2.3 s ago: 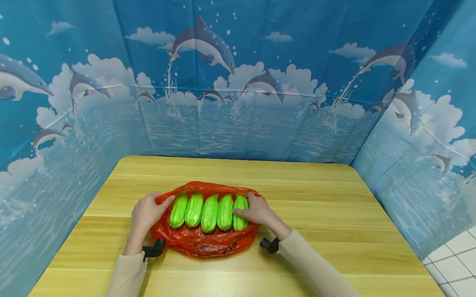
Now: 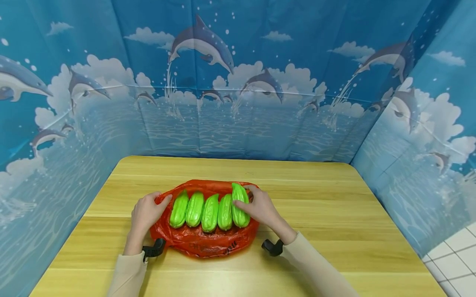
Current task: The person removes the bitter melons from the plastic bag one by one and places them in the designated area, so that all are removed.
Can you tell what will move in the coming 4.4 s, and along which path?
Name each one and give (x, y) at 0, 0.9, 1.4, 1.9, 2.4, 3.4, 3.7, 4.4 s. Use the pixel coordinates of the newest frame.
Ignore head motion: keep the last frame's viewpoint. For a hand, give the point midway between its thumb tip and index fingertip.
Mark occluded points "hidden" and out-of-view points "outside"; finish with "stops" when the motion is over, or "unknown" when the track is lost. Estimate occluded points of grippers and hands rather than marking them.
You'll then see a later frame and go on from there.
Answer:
green bitter melon: (240, 205) (243, 200) (246, 195) (252, 189) (257, 185) (270, 178) (273, 179) (277, 183)
right hand: (245, 194) (249, 190) (253, 183) (259, 178) (266, 174) (281, 168) (283, 169) (286, 174)

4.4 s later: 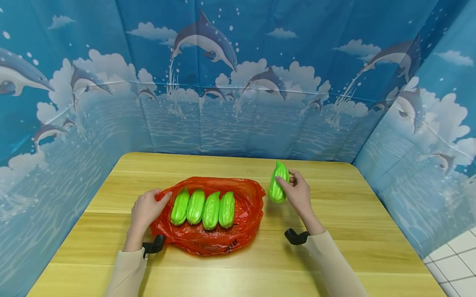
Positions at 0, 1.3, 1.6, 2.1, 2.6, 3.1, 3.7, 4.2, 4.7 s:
green bitter melon: (279, 182) (277, 195) (277, 196) (277, 199) stops
right hand: (288, 173) (285, 185) (285, 186) (284, 189) stops

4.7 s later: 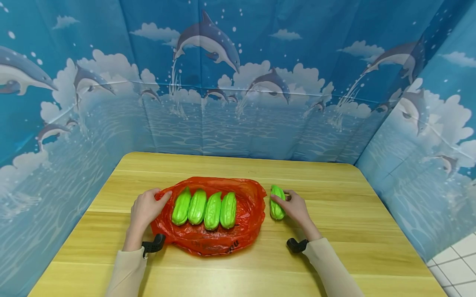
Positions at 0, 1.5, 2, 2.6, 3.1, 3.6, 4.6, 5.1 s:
right hand: (285, 193) (284, 193) (284, 193) (286, 188) (285, 182) (281, 177) (268, 177) (261, 179)

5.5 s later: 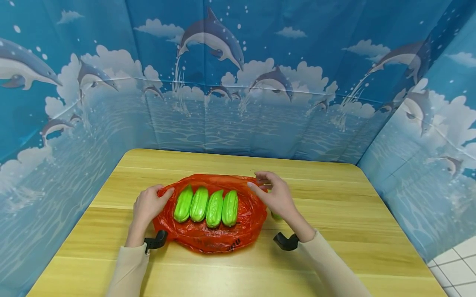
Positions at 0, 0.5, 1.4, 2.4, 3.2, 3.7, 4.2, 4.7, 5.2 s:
right hand: (259, 180) (252, 184) (242, 191) (237, 196) (237, 200) stops

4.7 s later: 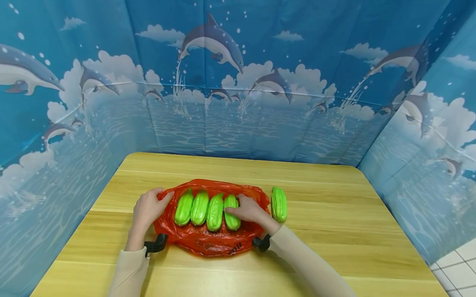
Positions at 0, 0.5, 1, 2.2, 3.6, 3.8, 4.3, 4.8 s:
green bitter melon: (232, 213) (233, 213) (233, 212) (234, 210) (232, 207) (232, 206) (232, 204) (235, 200)
right hand: (239, 203) (239, 203) (239, 202) (240, 200) (238, 198) (237, 197) (238, 196) (242, 191)

